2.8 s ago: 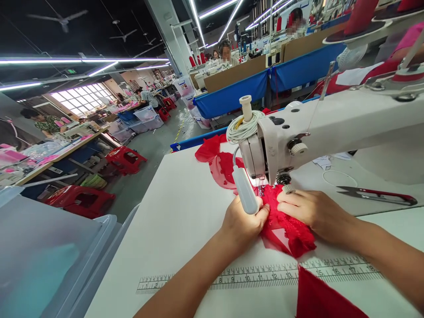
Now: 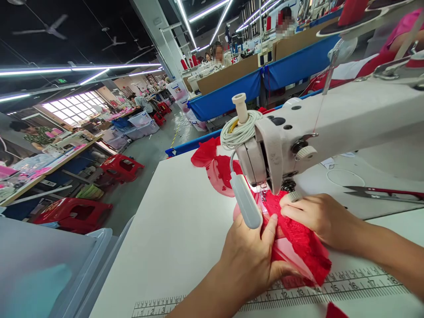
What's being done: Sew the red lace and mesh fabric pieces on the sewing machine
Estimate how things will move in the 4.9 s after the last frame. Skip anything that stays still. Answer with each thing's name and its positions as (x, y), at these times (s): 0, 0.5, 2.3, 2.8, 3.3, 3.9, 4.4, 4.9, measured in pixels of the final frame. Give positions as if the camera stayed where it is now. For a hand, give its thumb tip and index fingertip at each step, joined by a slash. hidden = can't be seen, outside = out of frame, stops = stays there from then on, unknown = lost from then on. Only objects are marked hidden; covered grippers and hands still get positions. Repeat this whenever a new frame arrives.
red lace and mesh piece: (295, 240) (294, 238) (286, 204) (290, 206) (291, 215) (289, 229) (287, 231) (286, 233)
left hand: (316, 280)/(278, 214) (304, 269)/(272, 213) (267, 223)/(268, 221) (271, 227)/(258, 221) (258, 219)/(262, 233) (267, 224)/(272, 222) (263, 227)/(271, 218) (260, 227)/(272, 217)
right hand: (291, 214)/(296, 225) (290, 211)/(297, 223) (295, 205)/(304, 218) (304, 204)/(298, 202) (301, 211)/(294, 210) (298, 211)/(289, 222) (300, 213)/(289, 222) (300, 213)/(295, 226)

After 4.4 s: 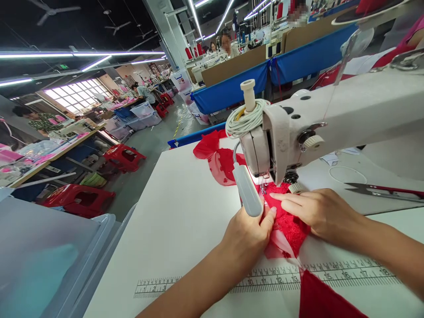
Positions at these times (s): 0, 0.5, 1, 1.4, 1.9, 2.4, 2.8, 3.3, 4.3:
red lace and mesh piece: (285, 223) (284, 224) (284, 221) (283, 218) (282, 219) (282, 220) (283, 219) (282, 216) (280, 209)
right hand: (299, 205)/(287, 214) (299, 206)/(293, 217) (306, 209)/(293, 216) (304, 207)/(289, 210) (307, 207)/(291, 210) (308, 207)/(285, 211) (307, 204)/(291, 211) (305, 204)/(287, 208) (298, 212)/(280, 204)

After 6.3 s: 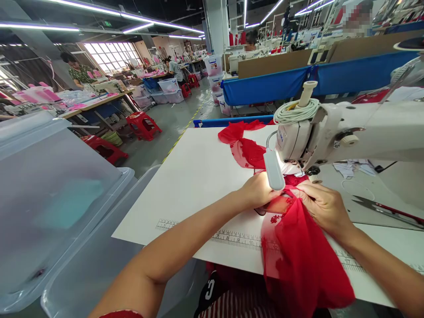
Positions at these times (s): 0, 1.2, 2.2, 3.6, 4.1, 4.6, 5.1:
left hand: (283, 191)/(277, 194) (272, 197)/(270, 206) (307, 231)/(285, 202) (270, 188)/(285, 188) (277, 190)/(280, 193) (283, 193)/(279, 197) (275, 195)/(276, 201)

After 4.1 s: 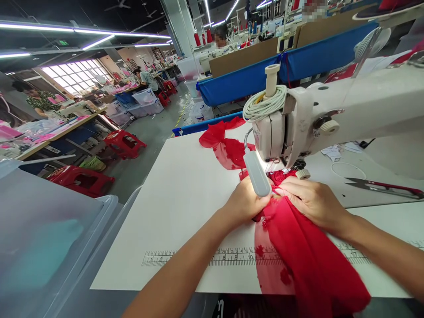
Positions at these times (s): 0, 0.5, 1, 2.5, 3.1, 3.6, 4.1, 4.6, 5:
red triangular mesh fabric piece: (306, 254) (305, 255) (303, 257) (304, 254) (303, 250) (303, 248) (301, 246) (306, 246) (305, 247)
left hand: (268, 191)/(273, 193) (275, 193)/(273, 197) (267, 196)/(270, 202) (297, 228)/(274, 192) (303, 234)/(275, 193) (296, 226)/(273, 189) unknown

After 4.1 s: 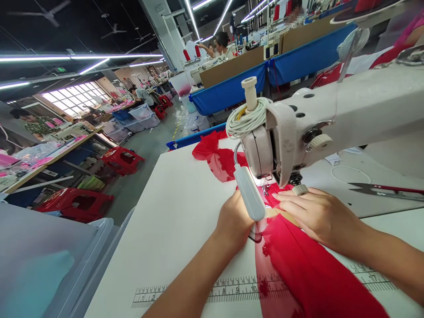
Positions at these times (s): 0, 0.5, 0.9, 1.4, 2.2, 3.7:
red lace and mesh piece: (274, 193) (273, 192) (272, 192) (270, 192) (267, 192) (241, 186)
red triangular mesh fabric piece: (311, 272) (317, 272) (317, 273) (316, 274) (317, 275) (276, 228)
right hand: (297, 207)/(280, 211) (297, 210)/(278, 211) (298, 209)/(279, 212) (298, 208)/(278, 210) (292, 203)/(274, 204) (294, 192)/(280, 196)

